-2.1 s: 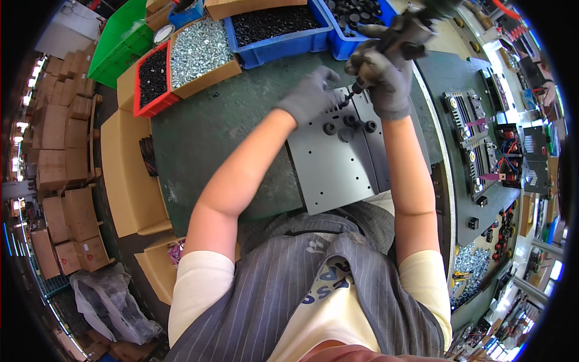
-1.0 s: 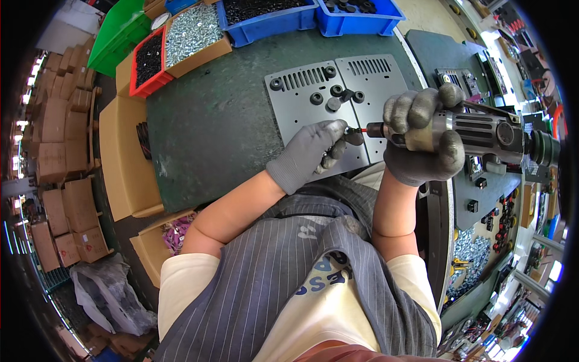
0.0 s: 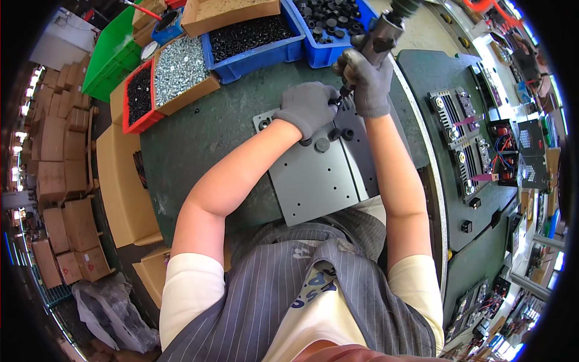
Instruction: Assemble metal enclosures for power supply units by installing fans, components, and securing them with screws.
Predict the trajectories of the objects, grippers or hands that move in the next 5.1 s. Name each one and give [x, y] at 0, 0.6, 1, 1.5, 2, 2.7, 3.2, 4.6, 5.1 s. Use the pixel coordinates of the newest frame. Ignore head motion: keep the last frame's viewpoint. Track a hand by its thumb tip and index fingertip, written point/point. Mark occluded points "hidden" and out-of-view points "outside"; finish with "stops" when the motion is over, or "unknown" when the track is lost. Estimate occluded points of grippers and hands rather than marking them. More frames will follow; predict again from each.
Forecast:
pneumatic screwdriver: [377, 45] [368, 33] [456, 146] [462, 216] [464, 228] [476, 167] [485, 113] [497, 179] [484, 239]
round black rubber foot: [337, 117] [347, 109] stops
round black rubber foot: [335, 134] [335, 134] [335, 134] [335, 134] [335, 134] [372, 101] [378, 108] [394, 103] [394, 103]
handful of silver screws: hidden hidden [287, 133] [321, 191] hidden hidden hidden [350, 146] [339, 191]
left hand: [337, 106]/[335, 97] [319, 84]/[322, 78] [291, 104]/[306, 103] [331, 152]/[339, 187] [343, 162]/[352, 188] [371, 112]/[369, 99] [377, 117]/[373, 104] [363, 126]/[374, 129] [357, 167]/[374, 168]
right hand: [354, 53]/[355, 42] [347, 49]/[350, 32] [438, 151]/[433, 98] [447, 221]/[466, 152] [447, 236]/[468, 179] [475, 169]/[471, 133] [468, 105]/[468, 87] [475, 178]/[485, 131] [463, 239]/[489, 193]

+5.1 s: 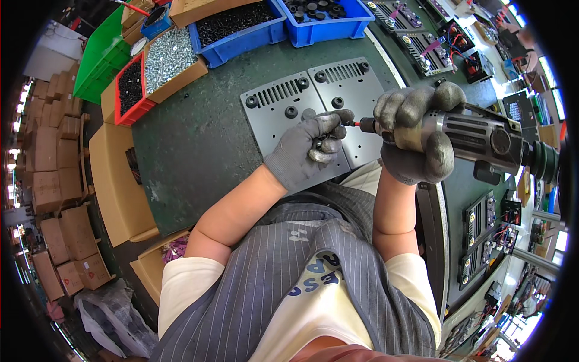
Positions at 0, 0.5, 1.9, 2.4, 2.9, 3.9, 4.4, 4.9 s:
pneumatic screwdriver: [461, 138] [476, 139] [459, 110] [474, 137] [462, 165] [459, 156] [425, 119] [411, 101]
round black rubber foot: [337, 102] [338, 101] [398, 138] hidden hidden hidden hidden hidden
round black rubber foot: [308, 114] [308, 114] [308, 114] [308, 114] [308, 114] [337, 126] [361, 154] [356, 154]
handful of silver screws: [318, 143] hidden hidden hidden [336, 158] hidden hidden hidden
left hand: [332, 118]/[349, 118] [345, 106]/[341, 91] [379, 107]/[379, 101] [348, 120]/[359, 122] [345, 137]/[366, 141] [335, 133]/[335, 121] [359, 162]/[353, 151] [346, 136]/[343, 126]
right hand: [439, 143]/[449, 92] [481, 143]/[474, 103] [429, 116]/[431, 98] [456, 138]/[461, 99] [444, 177]/[460, 119] [447, 156]/[448, 124] [383, 135]/[390, 108] [381, 128]/[377, 95]

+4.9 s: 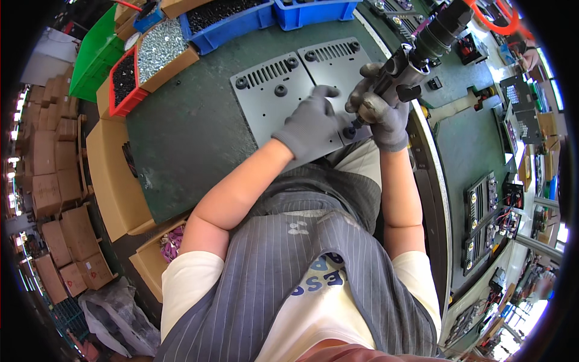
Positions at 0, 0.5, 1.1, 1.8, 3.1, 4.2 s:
pneumatic screwdriver: [401, 74] [430, 93] [418, 109] [438, 125] [429, 106] [408, 99]
round black rubber foot: [280, 91] [280, 91] [280, 91] [308, 113] [330, 142] [330, 142]
left hand: [338, 115]/[335, 106] [289, 96]/[307, 97] [302, 120]/[324, 119] [313, 122]/[310, 106] [283, 98]/[300, 92] [300, 116]/[322, 114]
right hand: [372, 101]/[366, 70] [406, 103]/[401, 58] [399, 126]/[399, 63] [433, 126]/[423, 90] [390, 117]/[396, 64] [387, 114]/[377, 57]

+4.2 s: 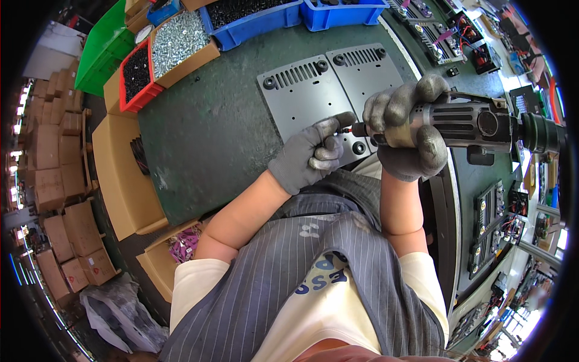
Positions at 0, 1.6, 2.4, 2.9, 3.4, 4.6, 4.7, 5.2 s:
pneumatic screwdriver: [452, 125] [459, 132] [419, 146] [364, 131] [342, 119] [304, 128] [305, 126] [303, 123]
round black rubber foot: hidden [315, 71] [303, 170] [307, 172] hidden [307, 170] stops
left hand: [332, 123]/[353, 122] [317, 80]/[315, 70] [307, 178]/[305, 157] [318, 179]/[303, 167] [319, 176]/[307, 162] [203, 32]/[207, 46] [174, 12]/[184, 22] [153, 43]/[156, 26]
right hand: [433, 137]/[428, 80] [459, 138]/[447, 110] [399, 158]/[388, 111] [311, 161]/[318, 122] [301, 162]/[312, 136] [303, 140]/[297, 129] [306, 136]/[296, 125] [309, 137]/[297, 126]

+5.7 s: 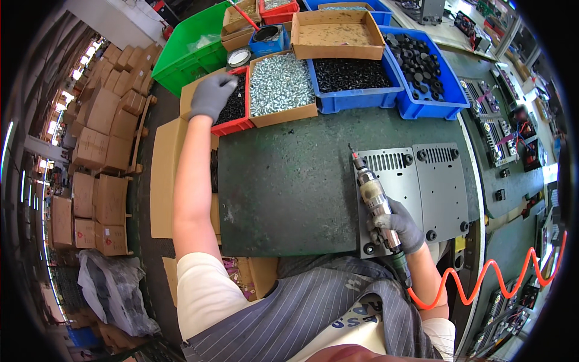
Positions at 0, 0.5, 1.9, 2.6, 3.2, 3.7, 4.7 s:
pneumatic screwdriver: [377, 205] [377, 206] [408, 274] [419, 298] [415, 289] [419, 288] [400, 271]
small black screw: hidden hidden [393, 211] [420, 244] [418, 240] [420, 239] [387, 215]
left hand: [242, 85]/[234, 74] [236, 106]/[233, 101] [392, 193]/[397, 205] [394, 187]/[405, 184] [384, 180]/[394, 179] [393, 186]/[404, 191] [384, 198]/[396, 210]
right hand: [381, 221]/[371, 204] [378, 221]/[368, 206] [400, 303]/[402, 266] [410, 322]/[416, 290] [404, 308]/[414, 284] [410, 303]/[421, 282] [393, 303]/[396, 264]

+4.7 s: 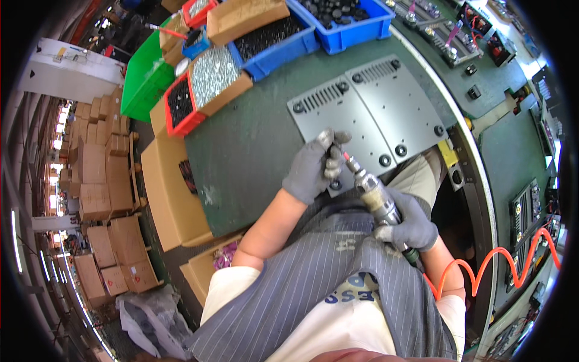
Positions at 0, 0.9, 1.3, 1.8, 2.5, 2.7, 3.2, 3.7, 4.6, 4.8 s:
pneumatic screwdriver: [378, 201] [398, 207] [425, 208] [434, 203] [428, 188] [428, 189] [489, 223] [489, 171] stops
gray vented metal enclosure panel: [342, 131] [342, 131] [336, 142] [335, 114] [335, 111] [335, 110] [321, 130] [320, 132] [322, 125] [318, 126]
gray vented metal enclosure panel: [395, 107] [395, 107] [395, 107] [395, 107] [395, 107] [395, 107] [395, 107] [395, 107] [414, 121] [399, 108]
small black screw: [337, 147] [340, 138] [382, 130] [380, 133] [372, 120] [372, 120] hidden hidden hidden hidden
left hand: [328, 131]/[348, 140] [324, 202]/[330, 201] [340, 206]/[329, 199] [355, 133]/[336, 116] [355, 135]/[341, 118] [354, 136]/[341, 120] [272, 152]/[272, 135] [274, 194]/[267, 167] [300, 172]/[285, 138] [310, 180]/[308, 166]
right hand: [379, 238]/[373, 196] [391, 236]/[376, 198] [414, 229]/[401, 190] [430, 239]/[414, 198] [421, 225]/[408, 179] [418, 226]/[410, 182] [474, 225]/[473, 221] [474, 196]/[459, 194] [426, 163]/[436, 140] [431, 143]/[436, 134]

